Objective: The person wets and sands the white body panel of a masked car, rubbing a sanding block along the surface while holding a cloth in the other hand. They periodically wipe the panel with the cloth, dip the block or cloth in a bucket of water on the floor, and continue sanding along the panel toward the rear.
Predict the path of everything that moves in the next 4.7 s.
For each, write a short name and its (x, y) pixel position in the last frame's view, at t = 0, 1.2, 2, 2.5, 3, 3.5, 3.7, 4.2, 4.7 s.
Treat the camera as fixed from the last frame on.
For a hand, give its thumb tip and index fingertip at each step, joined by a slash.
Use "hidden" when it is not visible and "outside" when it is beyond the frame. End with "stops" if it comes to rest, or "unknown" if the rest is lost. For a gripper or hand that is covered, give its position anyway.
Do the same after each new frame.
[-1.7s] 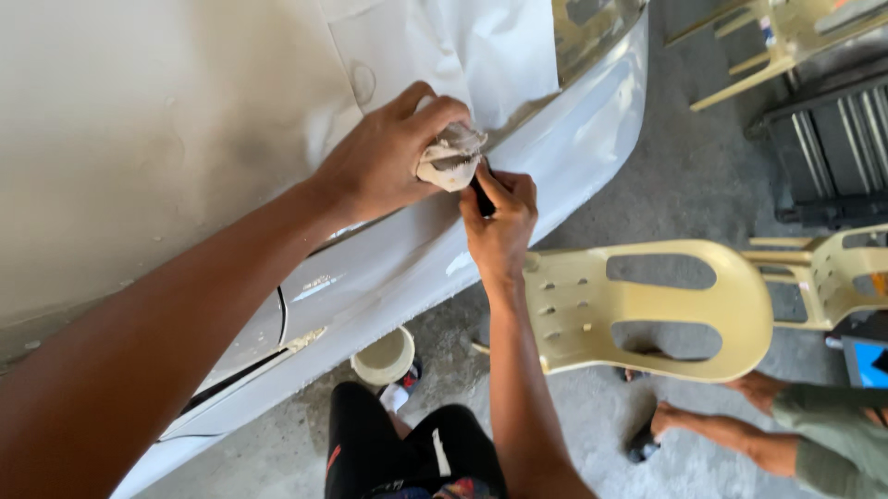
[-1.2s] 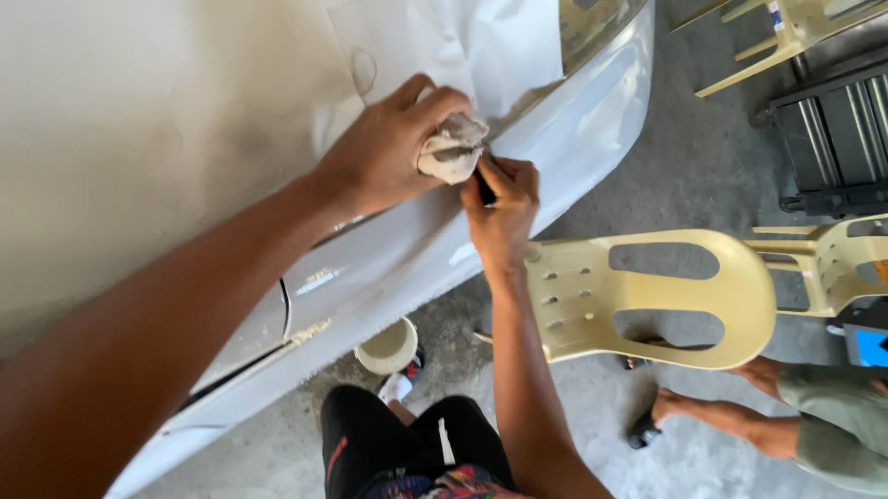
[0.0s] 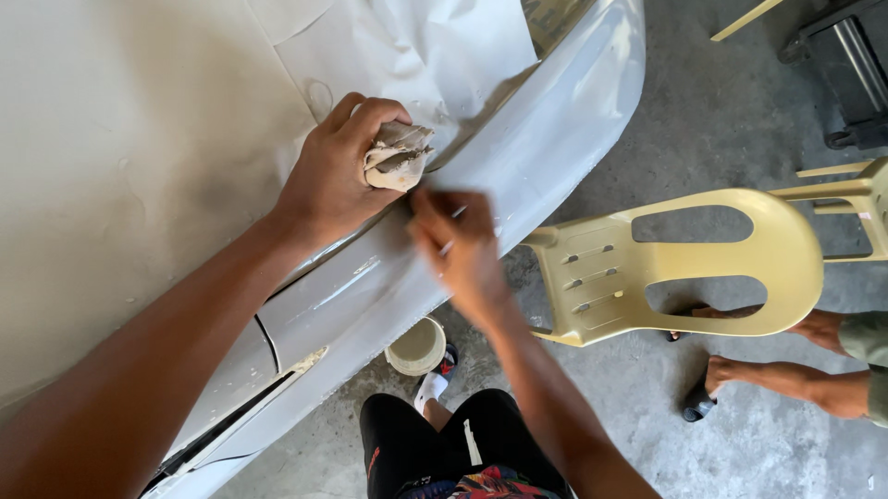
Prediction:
black sanding block: (420, 202) (455, 170) (444, 164) (463, 155) (437, 197) (439, 202) (458, 175) (436, 188) (414, 210)
right hand: (423, 227)/(423, 193) (443, 186)/(442, 155) (449, 178)/(447, 160) (448, 177)/(450, 157) (432, 194)/(434, 171) (432, 193)/(437, 171) (437, 189)/(443, 164) (438, 208)/(437, 182) (417, 226)/(417, 198)

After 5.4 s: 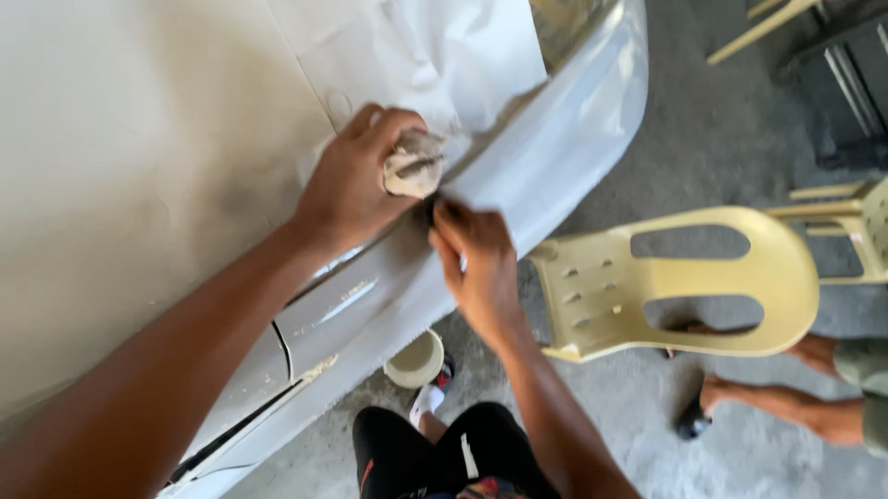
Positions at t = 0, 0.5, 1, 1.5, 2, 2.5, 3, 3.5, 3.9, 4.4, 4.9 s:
crumpled beige cloth: (413, 165) (408, 166) (396, 168) (396, 169) (396, 167) (396, 168) (394, 173) (393, 173) (395, 174) (398, 174) (379, 154)
black sanding block: (436, 215) (431, 231) (436, 187) (431, 185) (430, 194) (487, 163) (495, 173) (427, 208) (434, 202) (427, 201) (551, 265)
left hand: (429, 184)/(421, 131) (418, 186)/(415, 133) (407, 188)/(408, 137) (407, 188)/(407, 137) (402, 188)/(403, 133) (407, 189)/(405, 139) (405, 191)/(404, 144) (403, 192)/(403, 140) (409, 186)/(405, 141) (407, 193)/(405, 140) (411, 176)/(385, 109)
right hand: (437, 234)/(439, 208) (424, 236)/(425, 208) (424, 220)/(429, 192) (425, 215)/(432, 187) (425, 212)/(434, 183) (483, 162)/(495, 139) (470, 190)/(476, 163) (435, 214)/(443, 186) (442, 208)/(446, 180) (426, 216)/(434, 190) (548, 258)/(555, 252)

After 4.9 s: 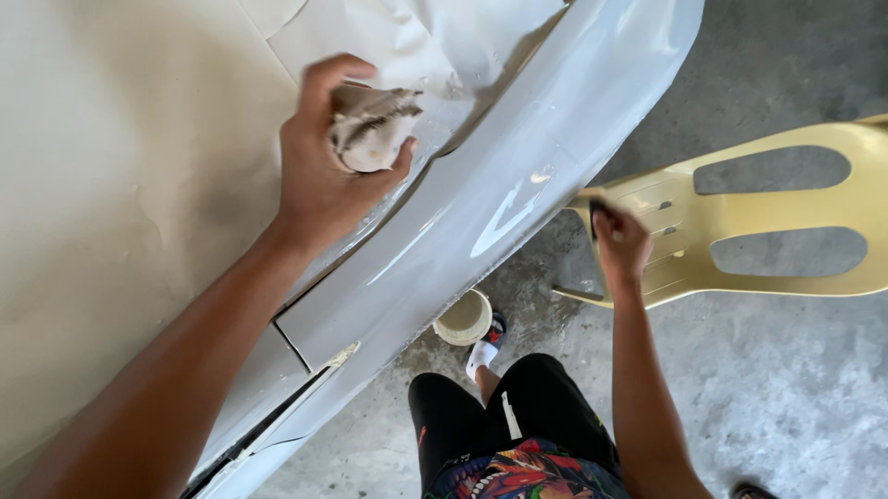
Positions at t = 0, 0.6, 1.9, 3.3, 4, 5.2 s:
crumpled beige cloth: (372, 128) (399, 179) (343, 401) (447, 327) (468, 332) (473, 122)
black sanding block: (597, 216) (546, 319) (495, 368) (485, 405) (486, 401) (487, 432)
left hand: (413, 146)/(368, 74) (411, 201)/(424, 140) (356, 430)/(358, 398) (460, 324)/(449, 306) (473, 323)/(463, 308) (451, 137)/(473, 108)
right hand: (593, 208)/(600, 201) (544, 301)/(544, 295) (501, 358)/(494, 349) (499, 404)/(493, 393) (497, 393)/(488, 381) (494, 421)/(489, 407)

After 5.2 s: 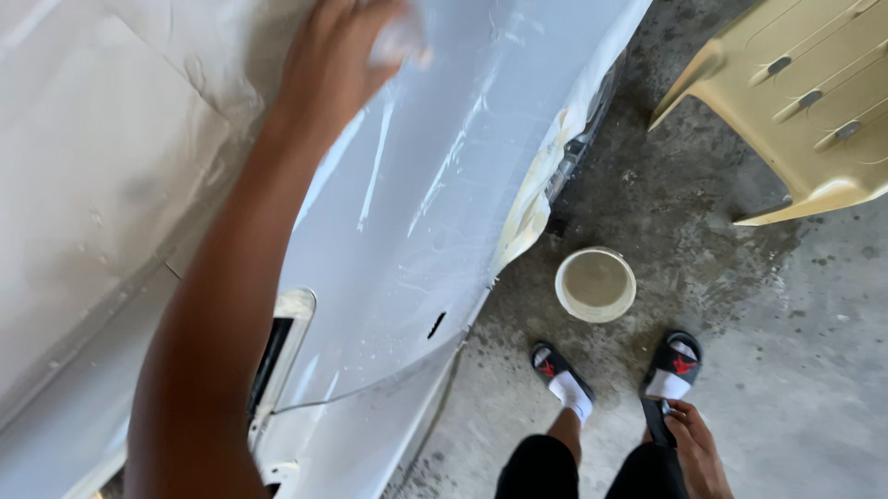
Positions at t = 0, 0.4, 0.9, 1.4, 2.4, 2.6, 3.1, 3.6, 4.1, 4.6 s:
crumpled beige cloth: (398, 37) (323, 191) (341, 56) (294, 46) (307, 40) (341, 49) (362, 64) (342, 28) (362, 43) (361, 26)
black sanding block: (659, 421) (665, 416) (528, 293) outside (420, 93) outside outside (422, 14) (452, 80) (448, 12)
left hand: (388, 66)/(386, 22) (312, 225)/(342, 194) (358, 97)/(343, 49) (329, 59)/(286, 27) (341, 46)/(295, 6) (371, 67)/(328, 26) (384, 82)/(344, 40) (375, 60)/(324, 2) (391, 76)/(344, 17) (392, 73)/(345, 0)
right hand: (663, 405)/(656, 389) (668, 398)/(660, 384) (515, 305)/(524, 278) (443, 26)/outside (433, 107)/(398, 85) outside outside (454, 22)/outside (456, 88)/(433, 61) (464, 36)/(453, 15)

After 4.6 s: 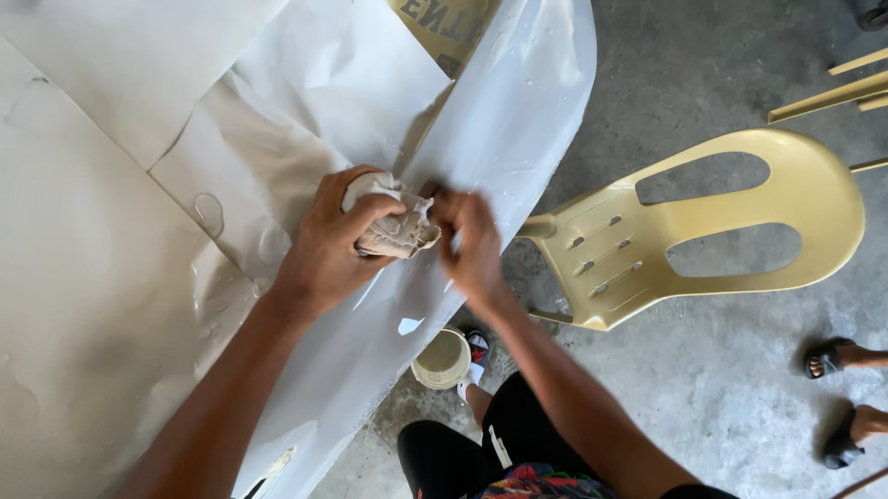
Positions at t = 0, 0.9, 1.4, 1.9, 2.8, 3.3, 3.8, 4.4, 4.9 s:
crumpled beige cloth: (394, 219) (387, 223) (380, 240) (386, 181) (397, 206) (406, 204) (409, 202) stops
black sanding block: (434, 197) (523, 122) (435, 242) (430, 229) (528, 116) (519, 141) (482, 196) (495, 175) (466, 226)
left hand: (402, 253)/(397, 209) (394, 246)/(381, 190) (378, 258)/(369, 215) (402, 190)/(382, 150) (408, 227)/(391, 182) (416, 228)/(397, 181) (421, 227)/(400, 177) stops
right hand: (441, 217)/(441, 204) (514, 122)/(514, 105) (432, 263)/(431, 245) (426, 244)/(420, 225) (518, 131)/(519, 111) (516, 158)/(518, 139) (495, 208)/(490, 195) (510, 199)/(493, 183) (474, 227)/(472, 220)

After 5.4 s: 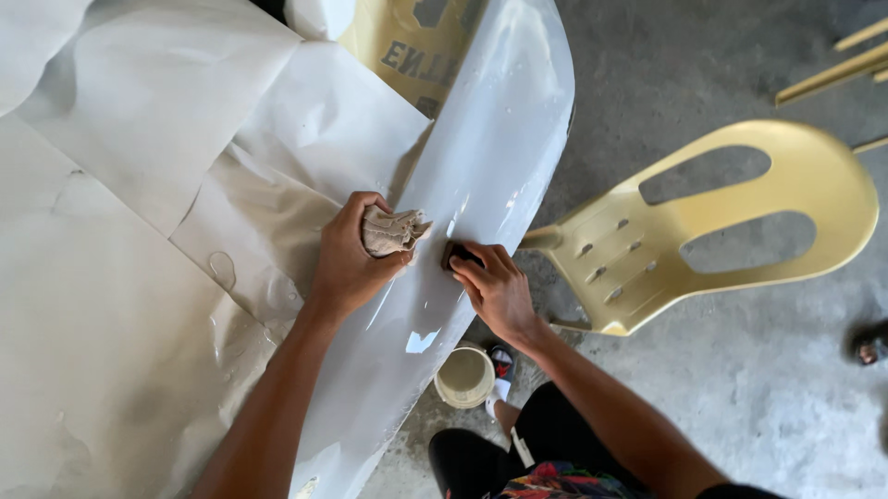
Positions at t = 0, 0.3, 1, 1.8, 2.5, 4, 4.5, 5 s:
crumpled beige cloth: (393, 231) (394, 231) (397, 229) (400, 231) (393, 231) (389, 216) (390, 209) (393, 210)
black sanding block: (459, 256) (531, 114) (504, 164) (430, 266) (460, 158) (424, 256) (471, 175) (509, 125)
left hand: (410, 251)/(388, 210) (410, 253)/(387, 212) (410, 252)/(388, 210) (414, 251)/(391, 207) (409, 247)/(380, 210) (415, 214)/(381, 196) stops
right hand: (468, 256)/(460, 243) (517, 123)/(522, 96) (500, 170)/(503, 150) (432, 262)/(436, 229) (455, 172)/(458, 140) (431, 255)/(435, 226) (474, 191)/(476, 157) (499, 135)/(502, 101)

